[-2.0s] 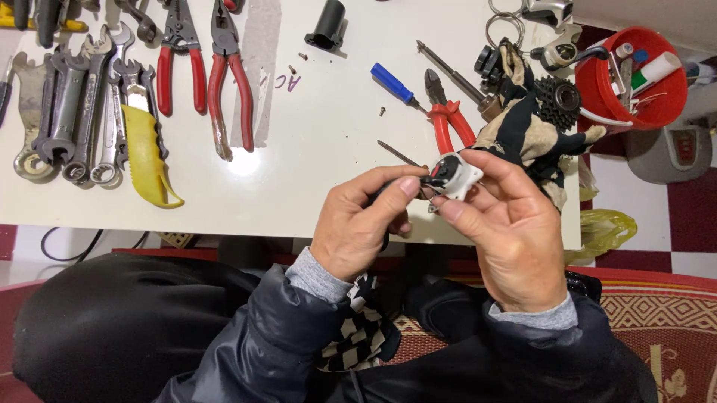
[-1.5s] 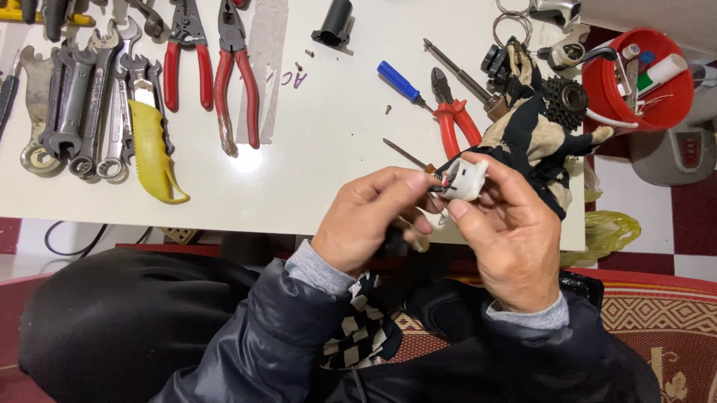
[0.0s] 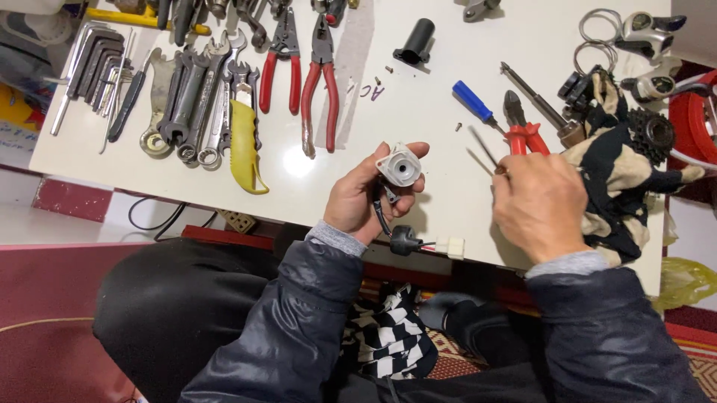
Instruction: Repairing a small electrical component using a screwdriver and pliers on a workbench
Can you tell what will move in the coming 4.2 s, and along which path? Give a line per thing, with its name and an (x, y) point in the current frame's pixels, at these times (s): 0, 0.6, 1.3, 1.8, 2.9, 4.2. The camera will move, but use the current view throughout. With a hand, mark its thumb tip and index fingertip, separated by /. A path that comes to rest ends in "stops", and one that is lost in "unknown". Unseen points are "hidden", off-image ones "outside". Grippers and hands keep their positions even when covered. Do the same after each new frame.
white and black ignition switch with cable: (400, 169) (406, 164) (426, 173) (437, 183) (448, 192) (457, 195)
flat screwdriver with amber handle: (496, 163) (485, 212) (496, 221) (492, 223) (483, 219) (501, 228)
left hand: (381, 144)/(424, 145) (384, 141)/(426, 145) (413, 159)/(436, 151) (429, 177)/(447, 159) (443, 184)/(458, 176) (451, 190)/(467, 172)
right hand: (500, 180)/(502, 169) (495, 228)/(489, 203) (503, 232)/(491, 215) (506, 230)/(481, 218) (490, 244)/(484, 217) (501, 238)/(502, 220)

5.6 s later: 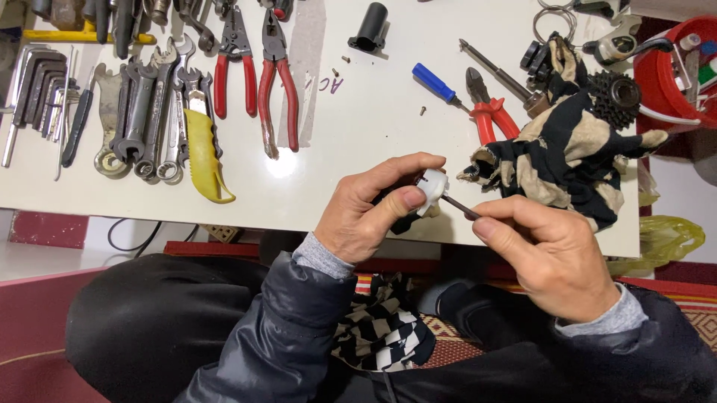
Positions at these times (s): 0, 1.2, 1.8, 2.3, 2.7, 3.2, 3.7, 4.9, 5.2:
white and black ignition switch with cable: (431, 188) (452, 197) (466, 201) (459, 199) (462, 197) (466, 199) (479, 207) (485, 199) (487, 207)
flat screwdriver with amber handle: (473, 216) hidden hidden (505, 201) (506, 198) (513, 199) (517, 190) (528, 181) (527, 183)
left hand: (420, 192)/(439, 163) (471, 229)/(451, 174) (462, 230)/(458, 178) (461, 216)/(449, 173) (465, 217)/(455, 173) (461, 221)/(458, 177) (450, 225)/(467, 182) (474, 226)/(472, 187) (465, 211)/(473, 190)
right hand: (480, 227)/(472, 217) (493, 216)/(481, 212) (495, 205)/(484, 201) (473, 210)/(466, 182) (485, 202)/(468, 185) (490, 206)/(476, 179) (500, 193)/(473, 188) (508, 179)/(481, 183) (505, 185)/(484, 193)

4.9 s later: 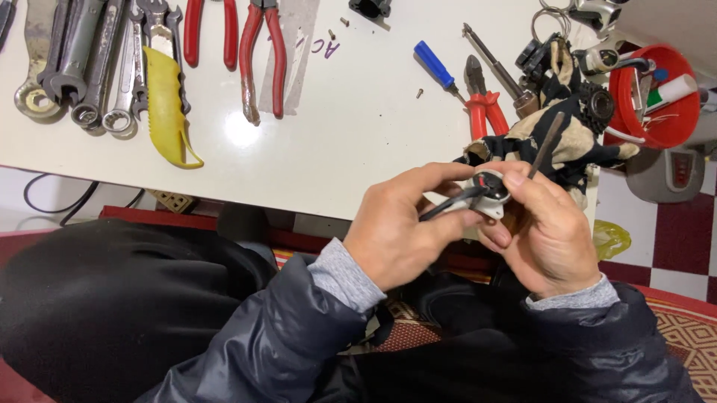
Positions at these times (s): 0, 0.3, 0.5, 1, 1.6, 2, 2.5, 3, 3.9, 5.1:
white and black ignition switch with cable: (486, 191) (484, 199) (486, 202) (473, 191) (479, 195) (477, 194) (479, 189) (487, 188) (470, 206) (470, 210)
flat screwdriver with amber handle: (529, 177) (524, 179) (523, 182) (514, 197) (521, 207) (520, 207) (500, 212) stops
left hand: (475, 218)/(477, 178) (466, 202)/(474, 180) (472, 203)/(480, 183) (456, 197)/(463, 170) (462, 200)/(460, 184) (455, 201)/(465, 186) (457, 198)/(455, 181) (472, 200)/(471, 185) (464, 222)/(484, 183) (472, 224)/(486, 189)
right hand: (510, 173)/(480, 174) (503, 179)/(479, 185) (500, 182)/(479, 189) (489, 200)/(468, 170) (471, 219)/(485, 172) (467, 218)/(488, 173) (455, 219)/(490, 165) (463, 211)/(485, 164) (468, 230)/(464, 195) (469, 232)/(464, 185)

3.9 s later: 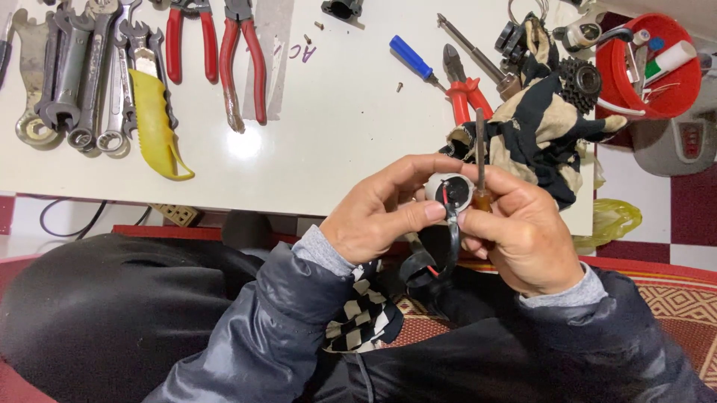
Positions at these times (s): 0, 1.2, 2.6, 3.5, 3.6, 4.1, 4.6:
white and black ignition switch with cable: (450, 193) (450, 197) (436, 183) (445, 191) stops
flat screwdriver with amber handle: (482, 191) (486, 194) (473, 179) (490, 192) (489, 192) (495, 193) (483, 196)
left hand: (441, 208)/(460, 169) (449, 210)/(462, 175) (433, 179)/(443, 164) (448, 197)/(462, 166) (452, 206)/(462, 170) (446, 222)/(456, 164) (437, 200)/(452, 163)
right hand: (453, 217)/(446, 183) (453, 219)/(445, 174) (449, 205)/(431, 171) (460, 208)/(457, 167) (460, 211)/(453, 170) (465, 208)/(457, 180) (457, 211)/(450, 176)

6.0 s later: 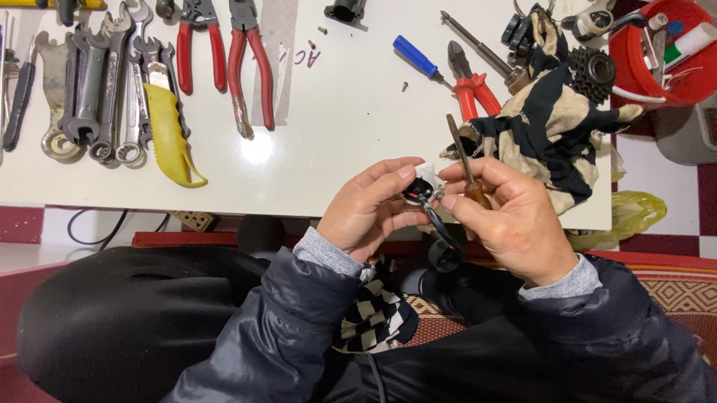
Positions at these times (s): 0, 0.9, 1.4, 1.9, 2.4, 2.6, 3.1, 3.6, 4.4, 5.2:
white and black ignition switch with cable: (421, 187) (421, 196) (421, 193) (420, 189) (423, 188) (419, 183) (413, 181) (412, 181) (420, 171) (411, 165)
flat screwdriver with amber handle: (472, 185) (469, 188) (475, 186) (484, 195) (479, 193) (474, 171) (457, 195) (455, 202) (456, 199) (452, 212)
left hand: (412, 173)/(424, 165) (421, 172)/(428, 161) (408, 161)/(432, 174) (403, 159)/(429, 167) (406, 158)/(428, 168) (394, 154)/(425, 163) (388, 151)/(423, 158) (386, 149)/(420, 158) (398, 159)/(418, 143) (401, 171)/(411, 140)
right hand: (446, 199)/(442, 176) (443, 205)/(441, 189) (441, 200)/(447, 189) (447, 202)/(448, 189) (449, 198)/(446, 186) (471, 179)/(449, 174) (455, 207)/(444, 185) (459, 215)/(443, 197) (462, 204)/(438, 195) (460, 214)/(434, 180)

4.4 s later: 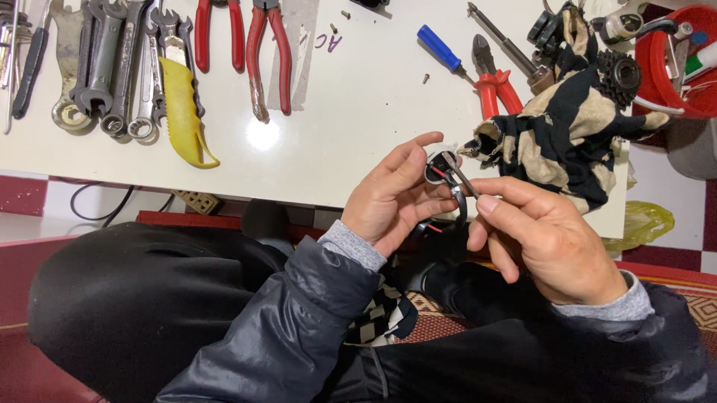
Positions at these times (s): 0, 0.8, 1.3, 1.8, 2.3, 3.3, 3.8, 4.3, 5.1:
white and black ignition switch with cable: (441, 166) (435, 158) (432, 164) (425, 167) (422, 164) (435, 172) (438, 169) (441, 167) (439, 175)
flat screwdriver with amber handle: (476, 197) (473, 209) (470, 205) (470, 205) (459, 217) (466, 219) (468, 217) (472, 218) (464, 219)
left hand: (421, 152)/(440, 137) (426, 164)/(436, 133) (407, 142)/(445, 137) (396, 134)/(438, 146) (392, 134)/(429, 141) (408, 150)/(438, 148) (437, 196)/(448, 142) (444, 191)/(446, 139) (450, 203)/(451, 152)
right hand: (483, 202)/(457, 191) (482, 212)/(457, 175) (478, 211)/(454, 178) (472, 215)/(455, 181) (461, 225)/(446, 179) (471, 227)/(451, 163) (471, 223)/(456, 164) (475, 222)/(459, 162) (467, 225)/(455, 170)

